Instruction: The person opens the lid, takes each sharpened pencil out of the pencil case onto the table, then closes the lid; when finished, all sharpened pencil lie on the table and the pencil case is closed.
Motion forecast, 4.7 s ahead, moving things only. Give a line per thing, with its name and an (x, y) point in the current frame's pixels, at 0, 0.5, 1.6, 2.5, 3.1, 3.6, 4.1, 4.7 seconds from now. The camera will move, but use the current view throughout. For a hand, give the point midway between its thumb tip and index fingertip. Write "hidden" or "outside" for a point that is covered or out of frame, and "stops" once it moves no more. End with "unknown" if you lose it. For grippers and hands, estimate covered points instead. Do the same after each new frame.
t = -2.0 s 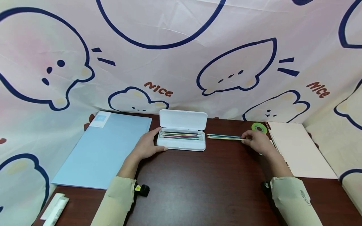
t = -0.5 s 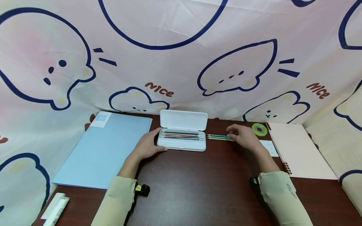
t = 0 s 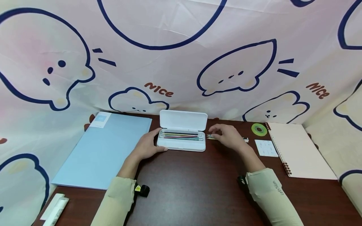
red pencil: (180, 136) (180, 136) (181, 138) (187, 132) (203, 134) (218, 136) (224, 138) (228, 141)
right hand: (207, 134) (195, 134) (191, 138) (198, 135) (213, 136) (226, 139) (235, 141) (238, 143)

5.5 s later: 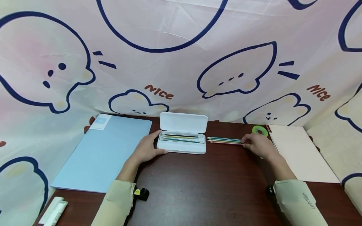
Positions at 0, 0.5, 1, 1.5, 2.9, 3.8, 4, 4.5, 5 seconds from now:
right hand: (239, 144) (240, 143) (238, 142) (237, 142) (213, 134) (190, 140) (189, 142) (188, 143) (188, 145)

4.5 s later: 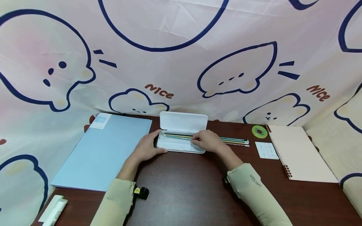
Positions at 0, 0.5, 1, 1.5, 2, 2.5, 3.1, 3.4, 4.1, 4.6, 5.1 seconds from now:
teal pencil: (181, 138) (181, 138) (181, 139) (181, 139) (181, 138) (188, 132) (204, 134) (210, 136) (226, 142) (229, 145) (229, 145)
right hand: (188, 142) (187, 144) (186, 145) (188, 143) (188, 140) (197, 135) (212, 138) (217, 140) (232, 144) (235, 146) (236, 145)

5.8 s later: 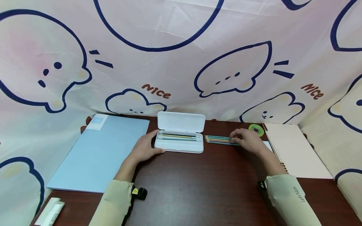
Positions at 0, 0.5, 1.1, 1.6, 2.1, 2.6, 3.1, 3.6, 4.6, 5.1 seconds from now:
teal pencil: (179, 139) (179, 139) (179, 139) (179, 139) (179, 139) (180, 137) (188, 134) (203, 131) (230, 143) (228, 144)
right hand: (228, 138) (214, 135) (193, 136) (190, 139) (191, 140) (192, 139) (202, 136) (213, 132) (242, 143) (240, 145)

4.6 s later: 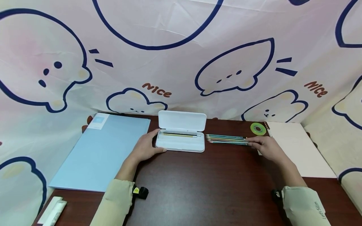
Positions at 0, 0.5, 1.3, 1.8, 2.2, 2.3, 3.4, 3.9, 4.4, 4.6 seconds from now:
right hand: (244, 142) (242, 144) (243, 146) (241, 145) (241, 144) (240, 144) (218, 135) (204, 133) (194, 134) (192, 134)

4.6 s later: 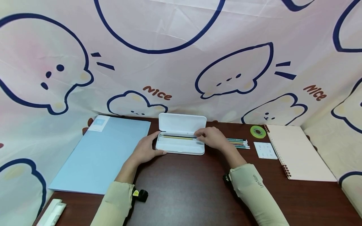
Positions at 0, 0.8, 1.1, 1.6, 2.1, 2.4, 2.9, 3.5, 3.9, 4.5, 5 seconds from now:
yellow pencil: (180, 137) (180, 139) (180, 140) (180, 140) (182, 134) (189, 133) (202, 133) (216, 137) (223, 139) (229, 145) (229, 148)
right hand: (192, 137) (187, 140) (187, 141) (188, 141) (192, 137) (200, 136) (212, 136) (223, 139) (231, 142) (240, 146) (240, 148)

